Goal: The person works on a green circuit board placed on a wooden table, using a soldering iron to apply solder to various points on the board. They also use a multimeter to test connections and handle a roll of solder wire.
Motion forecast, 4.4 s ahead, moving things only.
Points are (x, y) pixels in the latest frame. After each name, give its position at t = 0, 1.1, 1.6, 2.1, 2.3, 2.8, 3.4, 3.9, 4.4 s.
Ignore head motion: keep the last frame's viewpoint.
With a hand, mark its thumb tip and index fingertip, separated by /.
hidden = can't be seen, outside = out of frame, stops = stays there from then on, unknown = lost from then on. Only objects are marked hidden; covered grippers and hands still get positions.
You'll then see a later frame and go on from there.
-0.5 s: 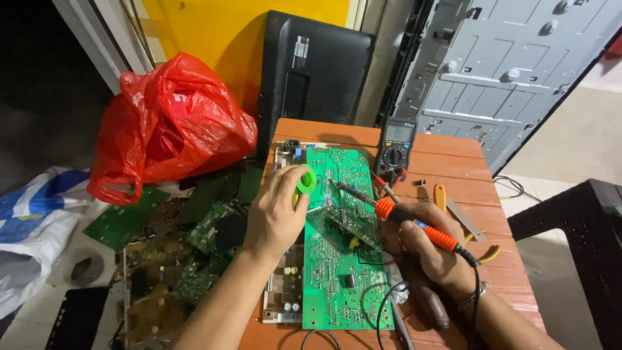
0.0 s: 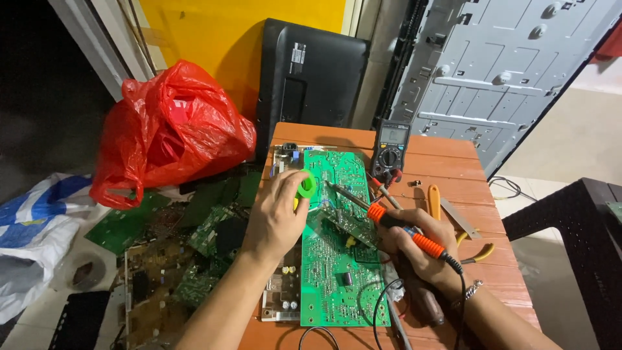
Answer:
green spool of solder wire: (307, 187) (310, 187) (311, 186) (313, 185) (313, 186) (307, 180) (303, 179) (300, 179) (286, 176)
left hand: (304, 193)/(305, 173) (305, 195)/(308, 174) (309, 191)/(312, 177) (312, 190)/(314, 176) (312, 191)/(315, 176) (309, 186)/(309, 169) (305, 184)/(304, 167) (304, 184)/(302, 168) (294, 181)/(281, 173)

